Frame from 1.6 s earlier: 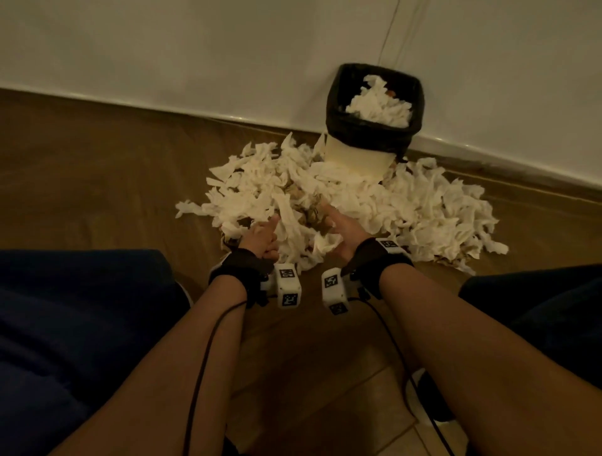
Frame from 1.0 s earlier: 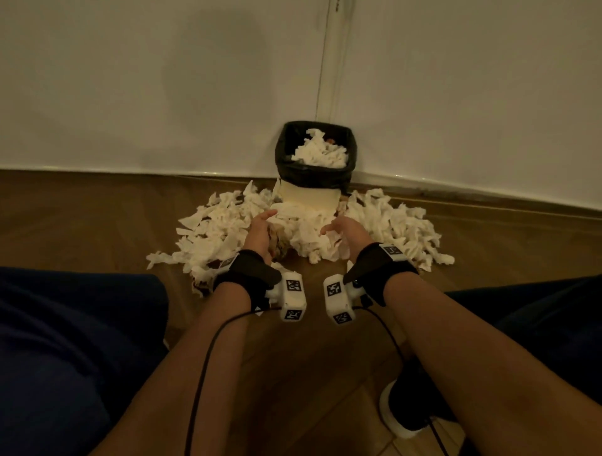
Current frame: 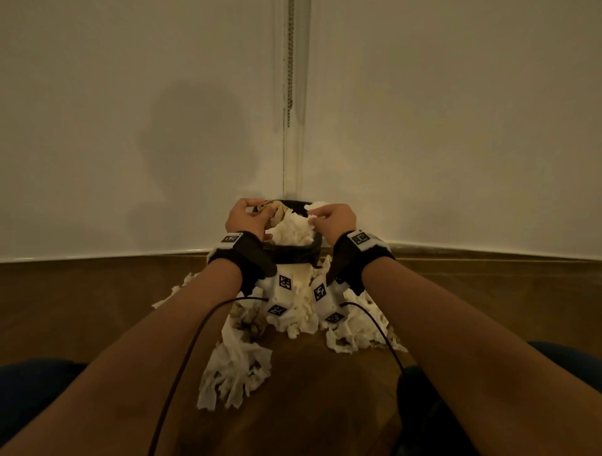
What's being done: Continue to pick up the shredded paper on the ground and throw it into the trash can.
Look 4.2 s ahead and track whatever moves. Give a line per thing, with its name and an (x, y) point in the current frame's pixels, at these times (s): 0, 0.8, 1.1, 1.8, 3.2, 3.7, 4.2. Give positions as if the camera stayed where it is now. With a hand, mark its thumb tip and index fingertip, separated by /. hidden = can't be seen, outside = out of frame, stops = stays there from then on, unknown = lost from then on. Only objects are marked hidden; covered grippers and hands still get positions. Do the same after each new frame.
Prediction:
crumpled white tissue piece: (313, 212) (285, 221) hidden hidden hidden hidden hidden
left hand: (275, 202)/(264, 202) (275, 225)/(272, 220) (274, 237)/(270, 236) (277, 236)/(275, 229) (188, 354)/(193, 354) (217, 357)/(219, 349) (199, 360)/(199, 351)
right hand: (310, 218)/(310, 214) (284, 235)/(287, 226) (277, 250)/(278, 251) (287, 228)/(292, 224) (239, 338)/(239, 342) (231, 361)/(224, 355) (261, 334)/(257, 326)

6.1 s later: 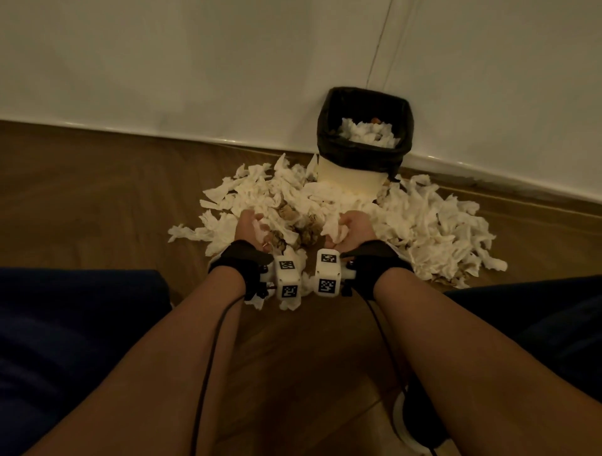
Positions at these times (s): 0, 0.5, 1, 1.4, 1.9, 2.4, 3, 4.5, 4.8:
small white tissue wad: (260, 231) (307, 129) (367, 39) (366, 71) hidden hidden hidden hidden hidden
long white tissue strip: (332, 227) (363, 114) (447, 36) (410, 92) (387, 108) (371, 128) stops
left hand: (256, 212)/(267, 215) (310, 134)/(308, 121) (374, 37)/(367, 35) (359, 65)/(361, 59) (347, 99)/(348, 94) (309, 113)/(320, 119) (288, 247)/(294, 245) (267, 251)/(277, 248) (287, 269)/(279, 258)
right hand: (337, 225)/(328, 221) (370, 117)/(366, 109) (453, 24)/(451, 29) (432, 68)/(425, 78) (397, 108)/(403, 105) (389, 111)/(384, 127) (335, 220)/(332, 232) (306, 293)/(307, 289) (311, 298)/(309, 285)

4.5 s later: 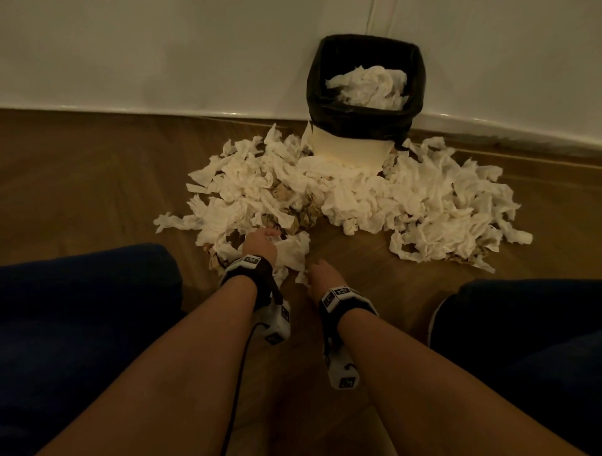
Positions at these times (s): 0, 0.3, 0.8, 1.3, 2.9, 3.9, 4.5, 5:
torn white tissue piece: (288, 245) (290, 247) (286, 221) hidden hidden hidden hidden hidden
tiny white paper scrap: (302, 278) (310, 280) (326, 269) (356, 195) hidden hidden hidden hidden
bunch of white tissue shreds: hidden hidden hidden hidden (281, 260) (281, 260) (271, 263) (273, 273)
left hand: (263, 238)/(275, 233) (287, 256)/(278, 243) (272, 227)/(278, 213) (294, 183)/(278, 172) (338, 92)/(344, 92) (243, 260)/(242, 250) (241, 264)/(231, 259) (251, 269)/(231, 251)
right hand: (309, 280)/(309, 275) (314, 286)/(311, 270) (322, 269)/(328, 272) (360, 205)/(354, 192) (419, 78)/(417, 75) (305, 243)/(303, 230) (286, 264)/(283, 254) (292, 263)/(296, 257)

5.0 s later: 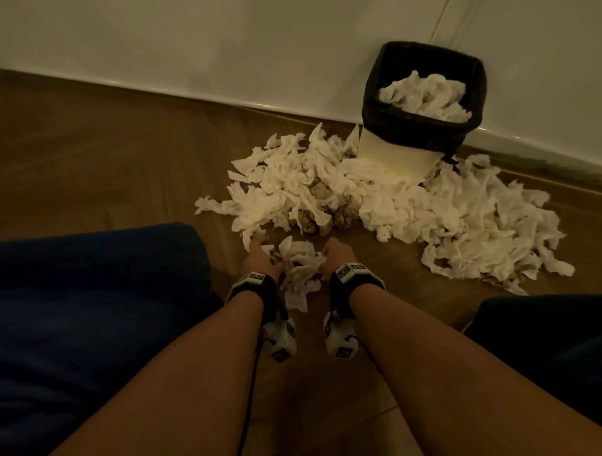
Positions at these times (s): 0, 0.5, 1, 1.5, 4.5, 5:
twisted white tissue strip: (269, 251) (270, 243) (294, 243) (300, 241) hidden hidden
bunch of white tissue shreds: (301, 267) (325, 249) (341, 242) (366, 251) hidden hidden
left hand: (282, 260)/(265, 240) (272, 248)/(267, 240) (278, 238)/(273, 235) (284, 236)/(283, 240) unknown
right hand: (323, 259)/(327, 254) (339, 245)/(335, 240) (353, 241)/(357, 241) (365, 225)/(366, 242) unknown

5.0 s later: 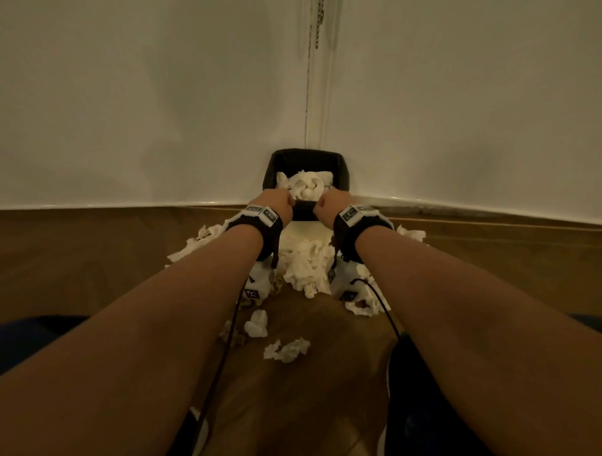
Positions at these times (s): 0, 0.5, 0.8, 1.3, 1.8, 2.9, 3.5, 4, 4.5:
folded white tissue wad: (256, 323) (256, 323) (256, 323) (256, 323) (268, 319) (266, 316) (270, 290) (294, 178) hidden
ragged white tissue scrap: (287, 351) (287, 351) (287, 351) (270, 354) hidden (332, 319) hidden hidden (345, 153)
left hand: (285, 204)/(290, 201) (256, 301)/(257, 301) (242, 332)/(234, 321) (251, 327)/(233, 318) (276, 319)/(258, 312) (264, 321)/(279, 307) (271, 282)/(270, 286) (289, 197)/(294, 185) (284, 159)/(283, 163)
right hand: (318, 206)/(322, 219) (303, 312)/(305, 313) (278, 342)/(286, 325) (264, 359)/(269, 337) (272, 361)/(270, 349) (325, 334)/(317, 328) (336, 282)/(337, 284) (357, 174)/(360, 152) (338, 156)/(342, 160)

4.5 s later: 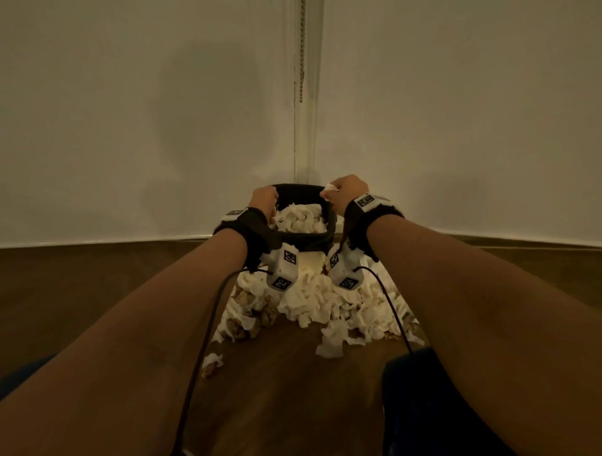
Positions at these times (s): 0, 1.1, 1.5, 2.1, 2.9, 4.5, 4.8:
small stained white tissue scrap: (211, 364) hidden hidden (210, 360) (203, 354) (280, 211) (290, 215)
crumpled brown paper ball: hidden hidden hidden hidden (267, 317) (337, 209) (318, 214)
left hand: (273, 197)/(273, 201) (258, 232)/(262, 225) (210, 317)/(218, 308) (219, 361)/(207, 345) (209, 356)/(205, 347) (285, 215)/(280, 208) (289, 218)/(286, 215)
right hand: (322, 193)/(326, 196) (318, 228)/(322, 239) (276, 298)/(279, 305) (250, 337)/(250, 314) (250, 341)/(258, 328) (335, 201)/(336, 196) (318, 207)/(318, 203)

